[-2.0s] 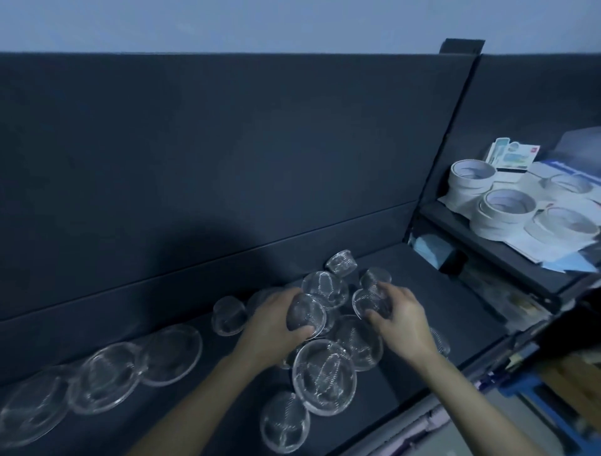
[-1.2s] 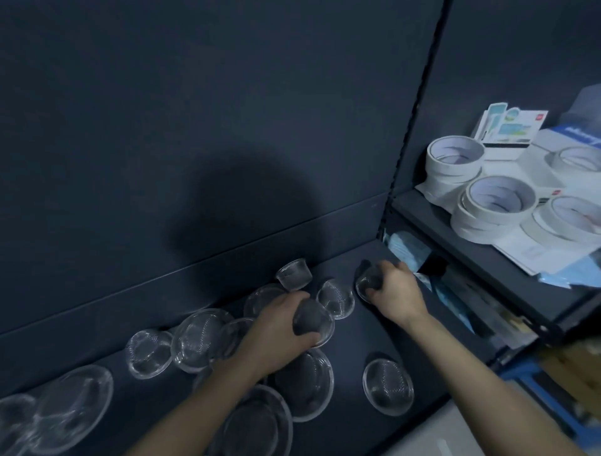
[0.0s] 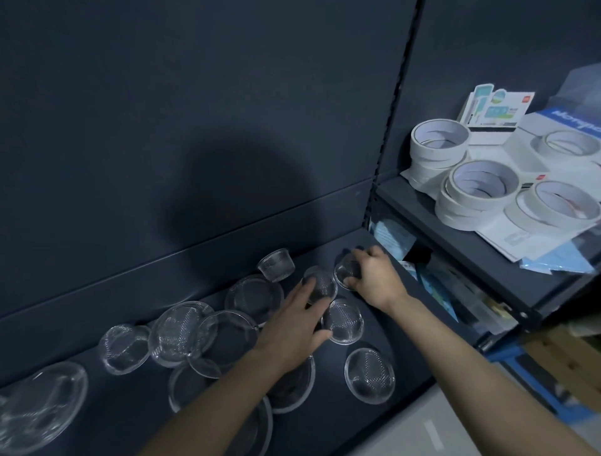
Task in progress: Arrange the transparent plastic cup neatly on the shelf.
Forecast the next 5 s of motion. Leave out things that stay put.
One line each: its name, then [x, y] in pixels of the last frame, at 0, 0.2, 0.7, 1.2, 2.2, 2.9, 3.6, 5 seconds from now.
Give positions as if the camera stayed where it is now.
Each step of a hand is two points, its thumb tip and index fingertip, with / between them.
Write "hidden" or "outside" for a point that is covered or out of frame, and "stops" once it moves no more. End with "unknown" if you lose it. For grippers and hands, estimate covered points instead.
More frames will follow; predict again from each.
wide clear plastic bowl: [194, 387] [194, 387] [194, 387] [184, 395] outside outside outside outside
wide clear plastic bowl: [286, 381] [286, 381] [278, 372] [277, 353] outside outside outside outside
wide clear plastic bowl: [224, 344] [224, 344] [232, 346] [211, 321] stops
left hand: [332, 326]/[332, 289] [311, 298]/[306, 274] [229, 354]/[224, 315] [183, 372]/[212, 356] outside outside outside outside
right hand: [345, 280]/[352, 250] [347, 279]/[351, 252] [270, 389]/[258, 347] [264, 375]/[264, 335] outside/[23, 424] outside outside outside

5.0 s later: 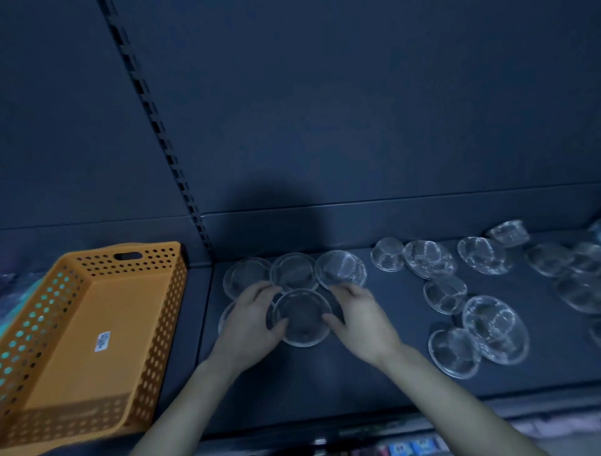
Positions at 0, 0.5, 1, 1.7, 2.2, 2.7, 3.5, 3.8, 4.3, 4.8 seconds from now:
wide clear plastic bowl: [430, 260] [430, 260] [422, 261] [427, 241] [367, 277] [296, 314] [254, 375] [252, 375] [252, 375] [238, 378]
wide clear plastic bowl: [495, 329] [489, 323] [507, 312] [530, 275] [450, 278] [366, 308] [348, 315] [350, 316] [350, 313] [353, 310]
left hand: [287, 315]/[282, 282] [421, 314]/[419, 287] [450, 272]/[447, 255] [468, 243]/[444, 217] [399, 285]/[377, 247] [321, 328]/[294, 285] [269, 390]/[246, 342] [266, 391]/[247, 343] [274, 389]/[250, 341] [366, 328]/[357, 292]
right hand: [324, 311]/[327, 283] [479, 325]/[478, 304] [515, 318]/[514, 284] [541, 276]/[548, 255] [456, 275]/[457, 248] [368, 316]/[362, 280] [349, 330]/[344, 293] [351, 329]/[347, 290] [351, 324]/[348, 289] [442, 295]/[436, 278]

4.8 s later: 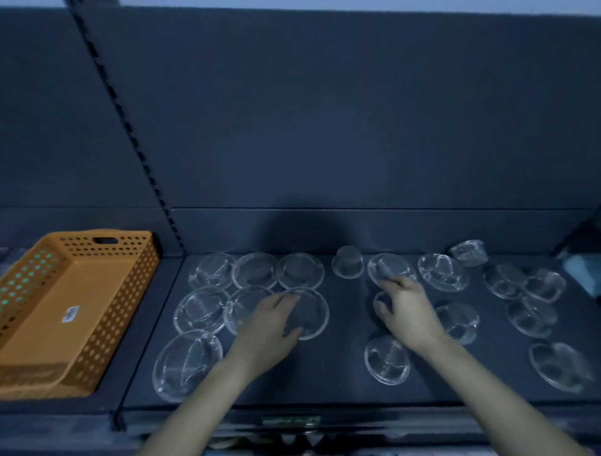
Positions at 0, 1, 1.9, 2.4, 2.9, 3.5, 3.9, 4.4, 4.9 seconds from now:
small clear plastic cup: [387, 359] [387, 359] [387, 359] [387, 359] [387, 359] [387, 359] [387, 359] [387, 359] [402, 352]
wide clear plastic bowl: [392, 270] [396, 274] [307, 296] [253, 361] [243, 363] [240, 354] stops
wide clear plastic bowl: [443, 272] [437, 274] [361, 282] [304, 348] [299, 357] [298, 362] [296, 362] [305, 355] [305, 355]
left hand: [301, 325]/[300, 291] [402, 283]/[396, 258] [312, 312]/[305, 268] [258, 376]/[256, 322] [244, 378]/[245, 327] [225, 367]/[216, 331] [221, 366]/[209, 335] [322, 343]/[321, 319] [412, 367]/[404, 304]
right hand: [381, 303]/[381, 287] [432, 276]/[446, 264] [357, 285]/[371, 260] [296, 360]/[308, 318] [291, 370]/[300, 322] [291, 373]/[296, 329] [288, 374]/[294, 330] [397, 348]/[409, 322] [441, 329]/[449, 298]

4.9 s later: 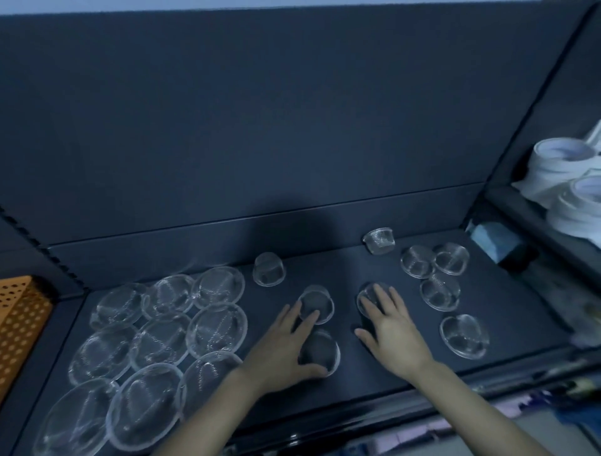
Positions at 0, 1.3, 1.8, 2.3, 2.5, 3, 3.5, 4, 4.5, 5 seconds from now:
small clear plastic cup: [440, 291] [440, 291] [440, 291] [440, 291] [440, 291] [440, 291] [440, 291] [440, 291] [441, 295] [408, 297]
small clear plastic cup: [451, 259] [451, 259] [451, 259] [451, 259] [451, 259] [451, 259] [451, 259] [451, 259] [452, 267] [451, 280]
small clear plastic cup: [379, 241] [379, 241] [381, 238] [399, 269] [403, 277] [399, 275] [384, 262] [384, 257] stops
small clear plastic cup: [418, 261] [418, 261] [418, 261] [418, 261] [418, 261] [418, 261] [418, 261] [420, 259] [438, 251] [438, 251]
small clear plastic cup: [269, 269] [267, 266] [276, 268] [369, 304] [369, 309] [366, 303] [365, 298] stops
small clear plastic cup: [316, 305] [312, 270] stops
small clear plastic cup: [319, 354] [327, 308] stops
small clear plastic cup: [375, 300] [354, 265] [356, 259] stops
left hand: [327, 369]/[317, 304] [294, 270]/[287, 251] [281, 271]/[271, 246] [372, 311]/[372, 279] [375, 316]/[372, 285] [378, 281]/[365, 251] [376, 278]/[359, 244] [393, 282]/[385, 260] [445, 298]/[446, 267] [422, 299]/[411, 273]
right hand: [354, 323]/[362, 290] [365, 271]/[355, 249] [376, 243]/[391, 231] [403, 272]/[407, 250] [408, 280]/[409, 255] [405, 278]/[401, 253] [387, 262]/[383, 241] [419, 254]/[416, 247] [462, 280]/[454, 256] [457, 284]/[454, 263]

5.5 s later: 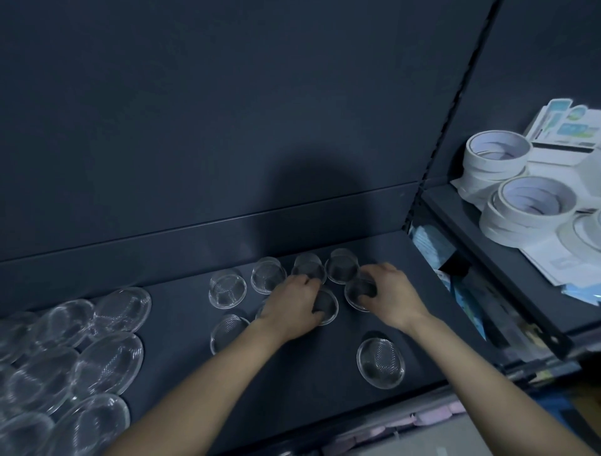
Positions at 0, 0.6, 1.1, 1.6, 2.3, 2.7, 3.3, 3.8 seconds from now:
small clear plastic cup: [362, 292] [382, 297] [361, 299] [295, 361] [287, 369] stops
small clear plastic cup: [342, 266] [351, 268] [321, 270] [225, 381] [217, 397] [221, 393] [222, 392] [228, 390]
small clear plastic cup: [380, 362] [380, 362] [380, 362] [380, 362] [380, 362] [377, 357] [336, 352] [330, 350]
left hand: [324, 311]/[317, 284] [348, 272]/[349, 250] [323, 277]/[317, 240] [239, 386]/[242, 336] [230, 403]/[228, 353] [235, 403]/[230, 352] [232, 402]/[225, 348] [233, 401]/[224, 349]
right hand: [363, 298]/[358, 275] [382, 301]/[386, 273] [358, 307]/[360, 276] [291, 375]/[285, 335] [279, 385]/[281, 339] [359, 364]/[366, 323] [325, 371]/[327, 320] [325, 371]/[319, 325]

